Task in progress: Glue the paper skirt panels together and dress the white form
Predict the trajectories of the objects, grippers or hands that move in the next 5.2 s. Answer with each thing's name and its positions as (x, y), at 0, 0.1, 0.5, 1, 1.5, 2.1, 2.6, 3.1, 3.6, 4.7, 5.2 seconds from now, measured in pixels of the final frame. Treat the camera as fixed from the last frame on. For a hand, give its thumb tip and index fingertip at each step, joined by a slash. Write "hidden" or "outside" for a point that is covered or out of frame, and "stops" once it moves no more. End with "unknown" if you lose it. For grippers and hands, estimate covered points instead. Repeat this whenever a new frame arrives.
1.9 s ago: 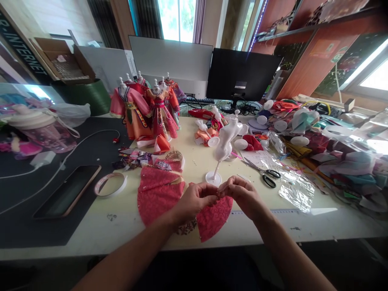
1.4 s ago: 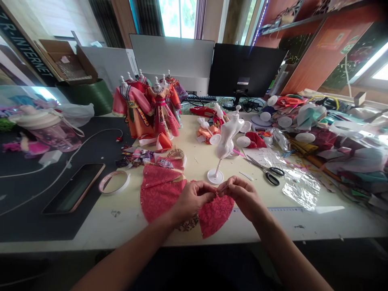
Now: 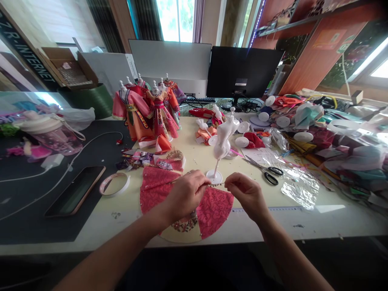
tiny beaded necklace trim: (217, 185) (217, 185) (213, 187) (213, 186) (215, 189) (214, 189) (212, 188) (202, 185) hidden hidden hidden
left hand: (207, 184)/(213, 186) (207, 184)/(213, 186) (204, 186)/(209, 187) (202, 187)/(212, 186) (209, 191)/(216, 190) (214, 191)/(216, 191) (212, 190)/(212, 196) (202, 185)/(204, 188) stops
right hand: (228, 185)/(226, 187) (229, 186)/(226, 188) (221, 188)/(221, 187) (222, 187)/(219, 189) (221, 190)/(219, 191) (218, 191)/(216, 189) (216, 191)/(214, 185) (217, 170)/(221, 168) (215, 163)/(220, 168) (218, 162)/(216, 163) (223, 165)/(222, 163)

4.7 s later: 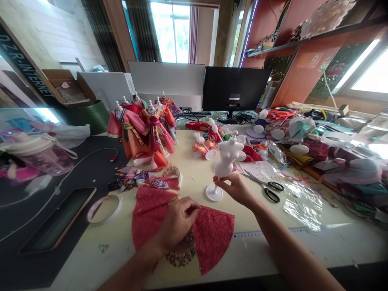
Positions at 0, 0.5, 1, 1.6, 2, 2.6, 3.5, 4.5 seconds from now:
tiny beaded necklace trim: hidden hidden (203, 210) (211, 216) (216, 214) (217, 206) (229, 174) (232, 142)
left hand: (198, 209)/(201, 212) (199, 208)/(201, 210) (207, 211)/(206, 214) (216, 222)/(214, 220) (215, 217)/(215, 214) (207, 205)/(207, 209) (216, 173)/(214, 175) (222, 138)/(222, 139)
right hand: (216, 181)/(214, 181) (222, 184)/(221, 182) (207, 214)/(200, 210) (217, 219)/(210, 220) (225, 212)/(222, 215) (232, 208)/(229, 209) (250, 175)/(248, 176) (248, 141)/(244, 141)

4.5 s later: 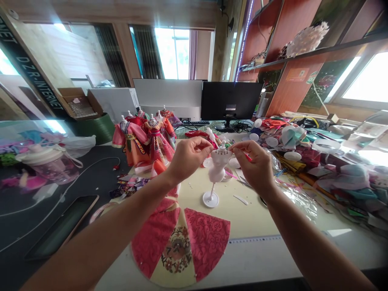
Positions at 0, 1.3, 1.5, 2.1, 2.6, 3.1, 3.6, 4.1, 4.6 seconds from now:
white miniature dress form: (218, 169) (218, 169) (218, 169) (218, 169) (218, 169) (218, 169) (216, 171) (215, 177) (212, 179)
tiny beaded necklace trim: (222, 151) (222, 152) (222, 152) (222, 152) (221, 153) (222, 152) (221, 154) (217, 158) (215, 159)
left hand: (213, 148)/(213, 149) (221, 146)/(221, 146) (222, 146)/(222, 145) (222, 147)/(220, 146) (220, 151)/(223, 149) (224, 152)/(222, 147) (219, 158)/(217, 152) (214, 156)/(212, 150) (214, 162)/(214, 154)
right hand: (235, 150)/(233, 150) (230, 148)/(228, 149) (230, 148)/(227, 149) (230, 148)/(227, 150) (228, 149)/(226, 150) (228, 149)/(226, 150) (229, 150)/(226, 151) (227, 158)/(225, 159) (223, 162)/(220, 163)

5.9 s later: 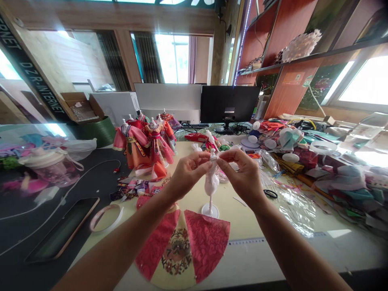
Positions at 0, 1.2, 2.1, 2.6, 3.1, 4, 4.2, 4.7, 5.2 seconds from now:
white miniature dress form: (212, 180) (214, 182) (216, 174) (217, 173) (220, 175) (220, 175) (220, 175) (214, 166) (210, 159)
tiny beaded necklace trim: (213, 159) (219, 162) (218, 157) (218, 155) (223, 157) (225, 156) (224, 157) (216, 147) (213, 141)
left hand: (213, 163)/(213, 156) (219, 166)/(215, 155) (217, 161)/(213, 154) (218, 159)/(215, 153) (218, 161)/(215, 154) (219, 162)/(218, 152) (219, 161)/(217, 152) (180, 173)/(177, 166) (170, 184)/(168, 178)
right hand: (220, 160)/(220, 159) (224, 166)/(224, 164) (218, 174)/(216, 166) (223, 165)/(223, 153) (226, 167)/(230, 154) (219, 178)/(228, 160) (213, 186)/(216, 181) (210, 177)/(211, 175) (207, 169)/(206, 169)

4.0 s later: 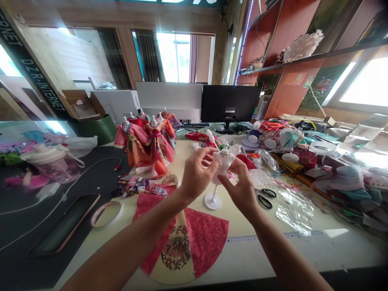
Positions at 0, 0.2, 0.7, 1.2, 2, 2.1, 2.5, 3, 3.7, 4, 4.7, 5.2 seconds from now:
white miniature dress form: (219, 173) (220, 172) (214, 164) (210, 157) stops
tiny beaded necklace trim: (225, 154) (224, 155) (216, 145) (213, 139) (218, 136) (218, 135) (215, 138) stops
blue-and-white patterned ribbon with pink edges: (158, 189) (158, 189) (158, 189) (158, 189) (158, 189) (158, 189) (158, 189) (158, 189) (159, 198) (163, 195) (175, 199) (173, 200)
left hand: (219, 160)/(218, 150) (219, 159)/(217, 150) (180, 171)/(178, 164) (170, 182)/(168, 176) (165, 189)/(167, 186) (163, 192)/(165, 187) (152, 185)/(153, 189) (170, 236)/(174, 225) (156, 192)/(155, 198) (166, 184)/(167, 189) (182, 202)/(179, 203) (180, 204)/(178, 202)
right hand: (219, 176)/(228, 159) (213, 184)/(216, 179) (209, 175)/(211, 173) (207, 168)/(206, 168) (208, 181)/(209, 177) (208, 182)/(209, 178) (211, 188)/(212, 190) (191, 226)/(188, 224) (186, 203)/(185, 209) (189, 212)/(191, 215) (186, 203)/(189, 205) (186, 204)/(188, 208)

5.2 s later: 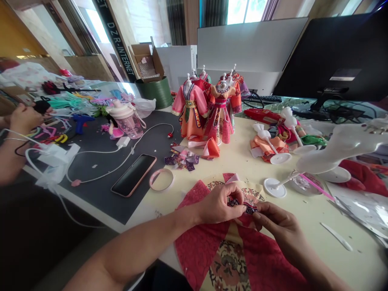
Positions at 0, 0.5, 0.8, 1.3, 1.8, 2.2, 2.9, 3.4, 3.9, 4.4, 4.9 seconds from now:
blue-and-white patterned ribbon with pink edges: (244, 206) (246, 205) (252, 204) (248, 202) (253, 195) (209, 178) (209, 178) (209, 178) (209, 178) hidden hidden
dark purple patterned ribbon: hidden hidden hidden hidden hidden hidden (205, 165) (243, 203) (244, 200) (253, 192) (259, 192)
left hand: (245, 209)/(243, 205) (247, 207)/(246, 206) (243, 199)/(245, 202) (242, 192)/(246, 198) (231, 183)/(236, 179) (201, 157)/(206, 154) (207, 157)/(209, 152) (246, 197)/(247, 182) (237, 182)/(234, 180) (237, 182)/(234, 182) (239, 185)/(237, 188)
right hand: (254, 212)/(253, 215) (257, 207)/(255, 208) (260, 205)/(256, 204) (262, 205)/(258, 201) (272, 202)/(269, 198) (259, 208)/(254, 202) (260, 207)/(256, 204) (245, 222)/(241, 207) (261, 218)/(261, 221) (286, 202)/(285, 207) (290, 197)/(289, 200)

